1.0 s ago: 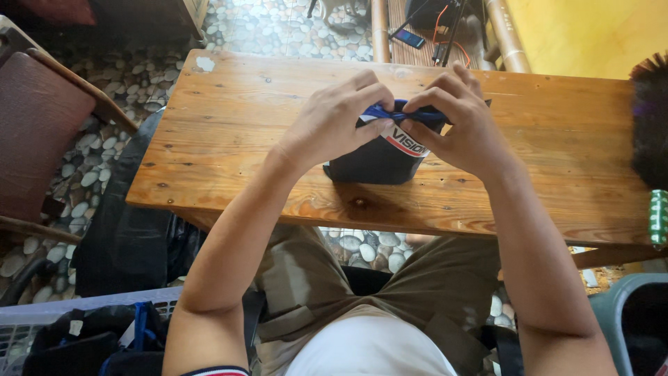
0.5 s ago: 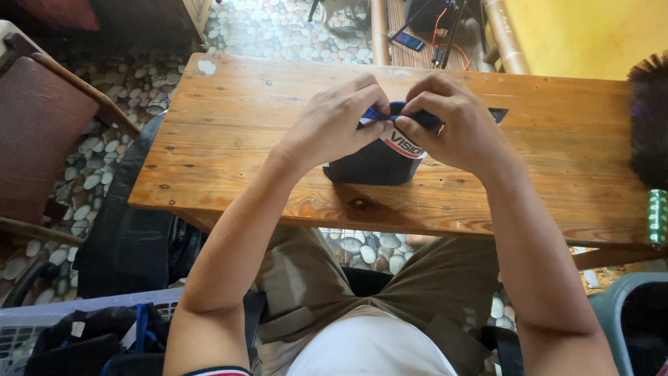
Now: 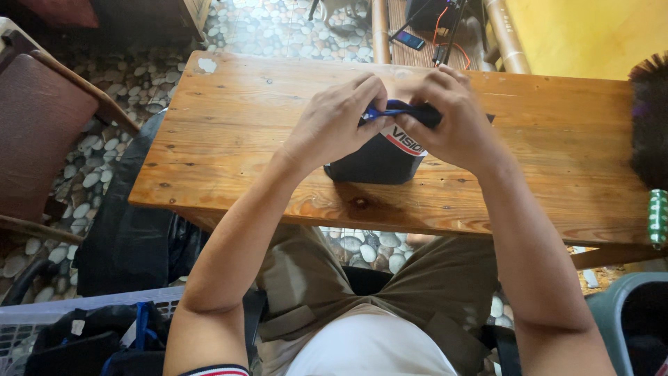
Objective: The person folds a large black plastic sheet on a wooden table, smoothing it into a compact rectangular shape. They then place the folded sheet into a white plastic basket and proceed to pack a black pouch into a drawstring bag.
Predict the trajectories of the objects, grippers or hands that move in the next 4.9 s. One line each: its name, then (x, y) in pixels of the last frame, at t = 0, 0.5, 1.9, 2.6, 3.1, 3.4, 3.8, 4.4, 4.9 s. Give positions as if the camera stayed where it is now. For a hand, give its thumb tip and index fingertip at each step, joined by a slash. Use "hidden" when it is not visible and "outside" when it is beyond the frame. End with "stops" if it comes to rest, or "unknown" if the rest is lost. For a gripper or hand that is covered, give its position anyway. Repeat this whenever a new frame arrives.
left hand: (390, 120)/(378, 107) (385, 114)/(383, 105) (370, 104)/(368, 104) (356, 106)/(370, 106) (372, 98)/(409, 90) (391, 109)/(408, 93) (389, 97)/(410, 89) (389, 94)/(418, 84) (398, 109)/(398, 73)
right hand: (396, 120)/(397, 95) (395, 120)/(394, 106) (394, 118)/(393, 108) (394, 117)/(392, 107) (395, 119)/(398, 105) (402, 118)/(419, 86) (416, 123)/(427, 108) (419, 121)/(422, 96) (419, 115)/(420, 108)

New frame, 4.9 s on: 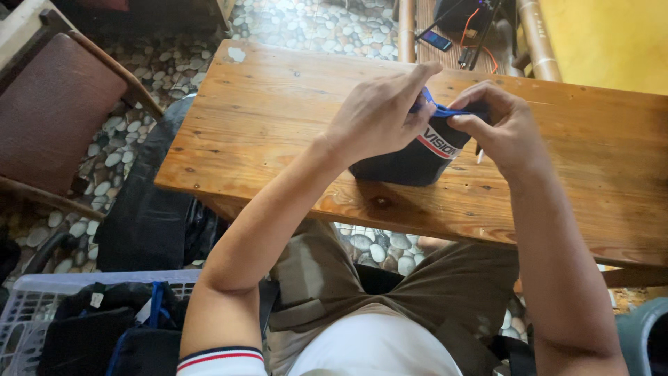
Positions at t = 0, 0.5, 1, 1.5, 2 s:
left hand: (433, 110)/(436, 73) (432, 115)/(450, 52) (430, 111)/(445, 53) (423, 107)/(442, 53) (433, 111)/(441, 60)
right hand: (453, 118)/(454, 111) (433, 102)/(444, 97) (433, 96)/(443, 86) (440, 86)/(441, 84) (498, 87)/(500, 80)

